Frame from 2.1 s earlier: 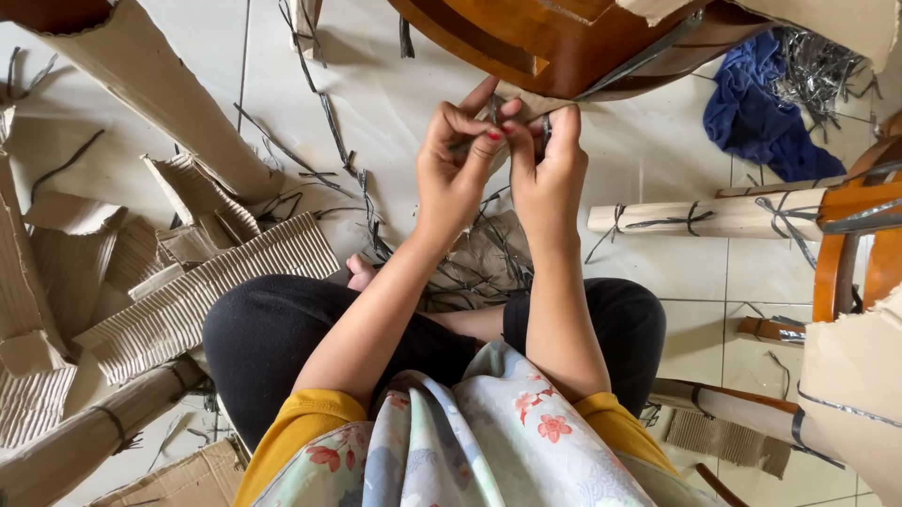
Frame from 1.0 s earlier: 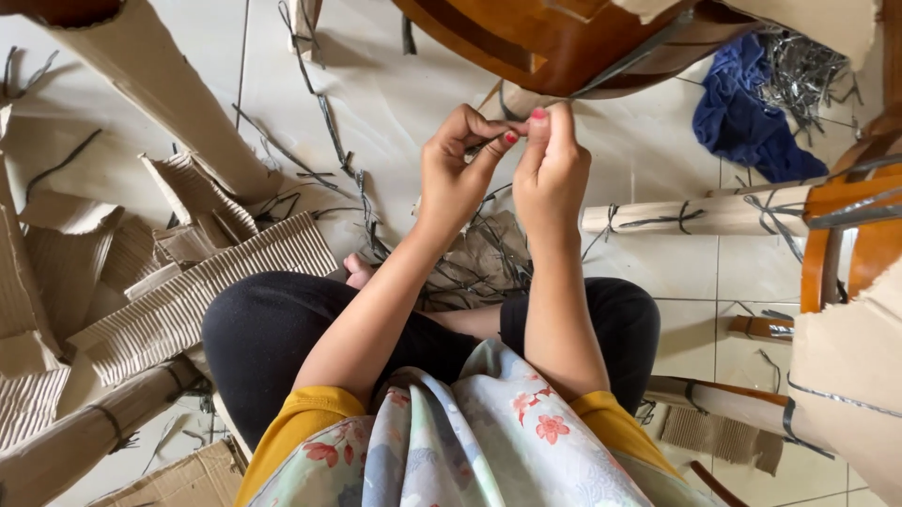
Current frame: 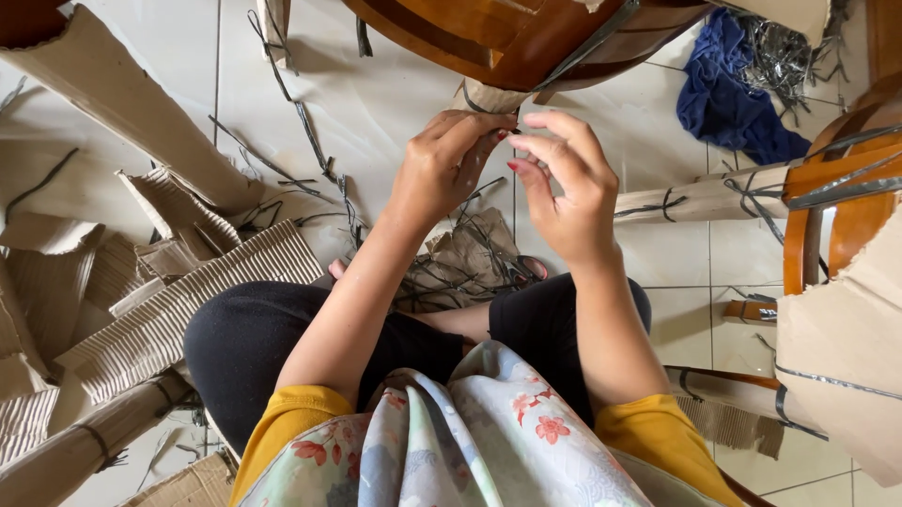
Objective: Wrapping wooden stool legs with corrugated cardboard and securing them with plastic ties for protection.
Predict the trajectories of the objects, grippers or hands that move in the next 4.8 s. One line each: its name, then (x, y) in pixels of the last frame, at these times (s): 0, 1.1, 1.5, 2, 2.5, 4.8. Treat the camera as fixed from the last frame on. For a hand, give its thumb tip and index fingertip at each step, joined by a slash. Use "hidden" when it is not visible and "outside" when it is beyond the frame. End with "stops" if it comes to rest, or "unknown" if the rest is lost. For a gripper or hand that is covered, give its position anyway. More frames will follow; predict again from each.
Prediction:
dark gray plastic tie: (505, 127) (488, 117) (488, 117) (486, 128) (475, 115) (478, 103)
left hand: (498, 125)/(512, 120) (446, 116)/(439, 94) (485, 135)/(490, 130) (432, 132)/(447, 135) (433, 88)/(440, 81) (432, 97)/(471, 94)
right hand: (515, 151)/(511, 135) (531, 133)/(502, 130) (515, 131)/(500, 126) (513, 118)/(508, 123) (472, 168)/(477, 170) (402, 126)/(404, 130)

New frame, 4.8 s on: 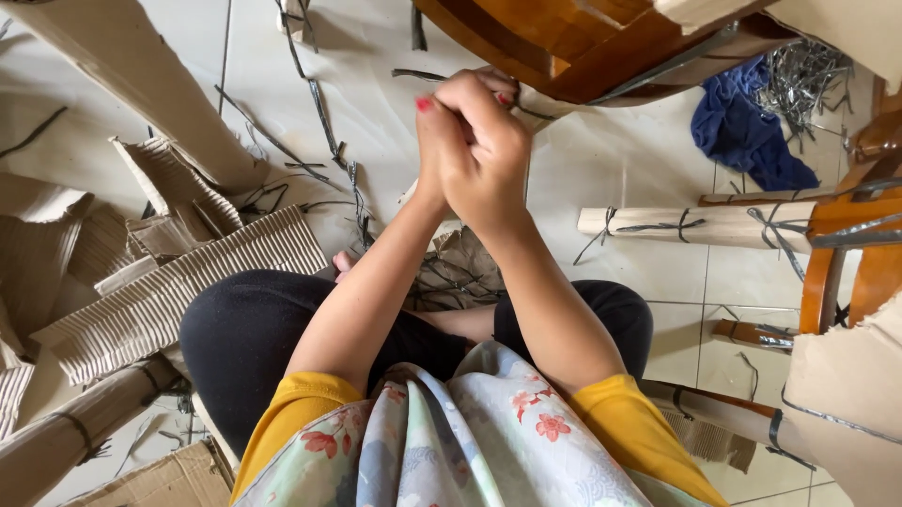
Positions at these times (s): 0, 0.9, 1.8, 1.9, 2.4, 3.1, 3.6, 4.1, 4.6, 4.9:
left hand: (465, 93)/(505, 95) (515, 116)/(515, 118) (515, 114)/(513, 109) (515, 110)/(512, 107) (505, 102)/(498, 112) (478, 175)/(508, 78) (479, 163)/(495, 85) (505, 134)/(486, 73) (496, 126)/(484, 84) (489, 103)/(471, 92)
right hand: (442, 125)/(444, 130) (555, 172)/(556, 172) (521, 128)/(525, 122) (523, 130)/(528, 123) (518, 133)/(524, 123) (522, 121)/(509, 136) (540, 115)/(517, 126) (535, 116)/(515, 138) (514, 142)/(517, 129) (518, 149)/(522, 143)

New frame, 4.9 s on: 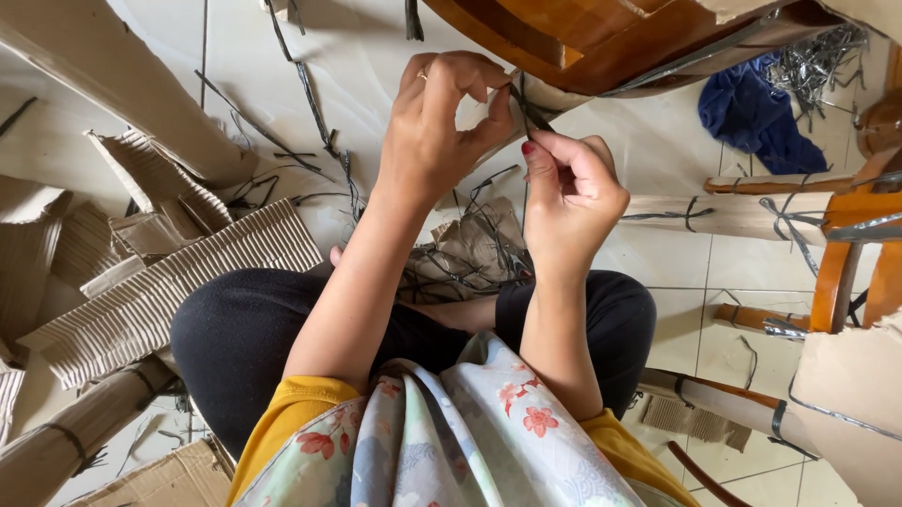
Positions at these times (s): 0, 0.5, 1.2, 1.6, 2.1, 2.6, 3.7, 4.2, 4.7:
dark gray plastic tie: (523, 101) (520, 98) (515, 119) stops
dark gray plastic tie: hidden hidden hidden hidden (439, 247) (482, 220) (461, 216) (550, 199) (555, 145)
left hand: (495, 95)/(476, 86) (500, 77)/(487, 68) (419, 291)/(417, 271) (404, 270)/(404, 269) (440, 260)/(440, 252) (441, 232)/(444, 239) (415, 179)/(429, 192) (421, 180)/(426, 192) (404, 164)/(417, 171)
right hand: (527, 147)/(531, 140) (535, 162)/(537, 154) (521, 278)/(518, 272) (481, 265)/(480, 262) (442, 257)/(444, 253) (535, 211)/(530, 227) (497, 248)/(496, 248) (588, 244)/(587, 240) (581, 198)/(581, 193)

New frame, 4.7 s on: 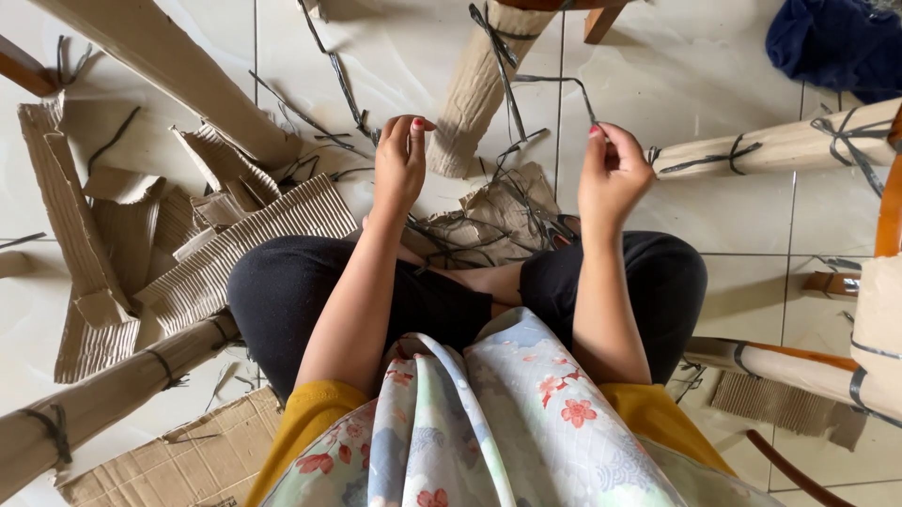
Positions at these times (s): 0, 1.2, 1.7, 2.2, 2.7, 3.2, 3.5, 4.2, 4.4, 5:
dark gray plastic tie: (561, 79) (435, 93) (467, 147) (463, 130) (477, 157) (470, 158) (472, 149) (454, 128) (457, 128) (462, 127)
left hand: (415, 119)/(432, 127) (374, 98)/(395, 106) (472, 153)/(478, 149) (492, 175)/(501, 179) (473, 145)/(479, 136) (474, 139)/(485, 126) (478, 142)/(482, 132) (465, 141)/(475, 140) stops
right hand: (596, 131)/(593, 125) (506, 112)/(502, 115) (472, 185)/(475, 186) (468, 177)/(459, 173) (478, 170)/(474, 175) (452, 171)/(451, 169) (463, 163)/(458, 149) (524, 130)/(531, 111) (496, 140)/(503, 110) (480, 132)/(481, 138)

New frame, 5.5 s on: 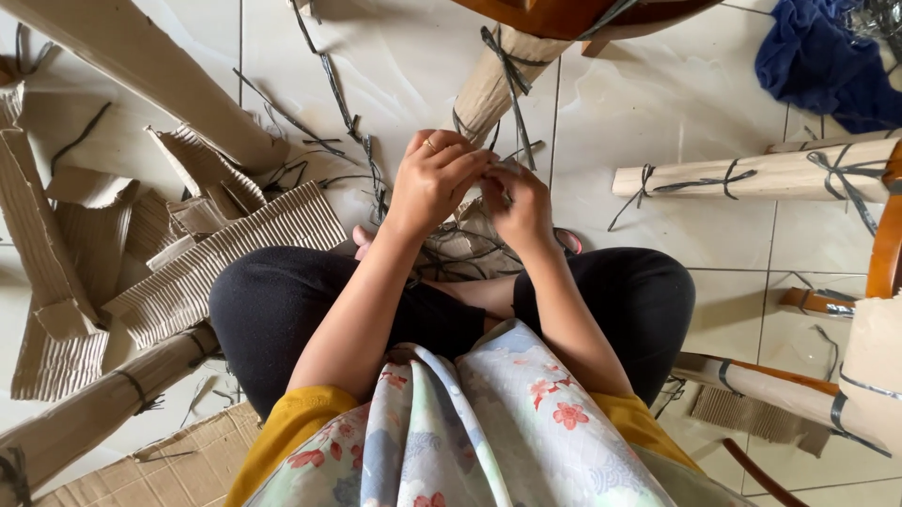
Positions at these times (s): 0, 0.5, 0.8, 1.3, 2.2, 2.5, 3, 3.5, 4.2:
dark gray plastic tie: (489, 155) (485, 153) (483, 151) (478, 157) (476, 164) (465, 153) (471, 139) (485, 128) (489, 130)
left hand: (487, 158)/(488, 156) (475, 161)/(487, 165) (476, 160)/(487, 167) (477, 159)/(482, 171) (466, 145)/(469, 159) (435, 112)/(457, 137) (424, 103)/(443, 127) (434, 111)/(443, 126) (490, 139)/(496, 144)
right hand: (484, 177)/(482, 176) (477, 155)/(472, 150) (495, 149)/(489, 138) (487, 145)/(497, 154) (489, 185)/(467, 186) (490, 175)/(485, 208) (523, 174)/(518, 197) (516, 137)/(513, 136) (507, 131)/(507, 136)

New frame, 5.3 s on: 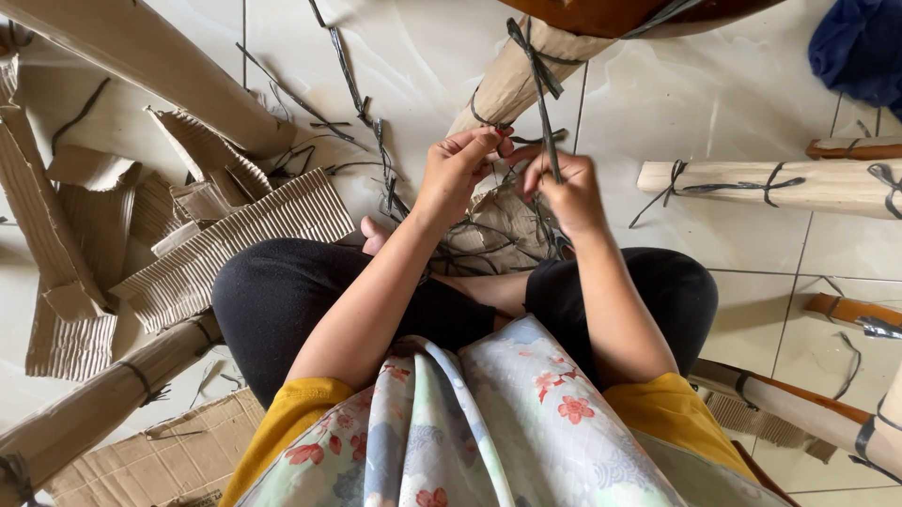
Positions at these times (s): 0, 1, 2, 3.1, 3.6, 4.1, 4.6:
left hand: (501, 133)/(504, 131) (499, 143)/(494, 134) (488, 136)/(493, 131) (497, 146)/(496, 151) (497, 154)/(494, 151) (497, 148)/(499, 142) (490, 145)/(486, 140)
right hand: (534, 178)/(529, 190) (505, 138)/(500, 145) (509, 139)/(510, 142) (503, 140)/(509, 137) (500, 144)/(507, 136) (514, 143)/(526, 132) (511, 144)/(525, 134)

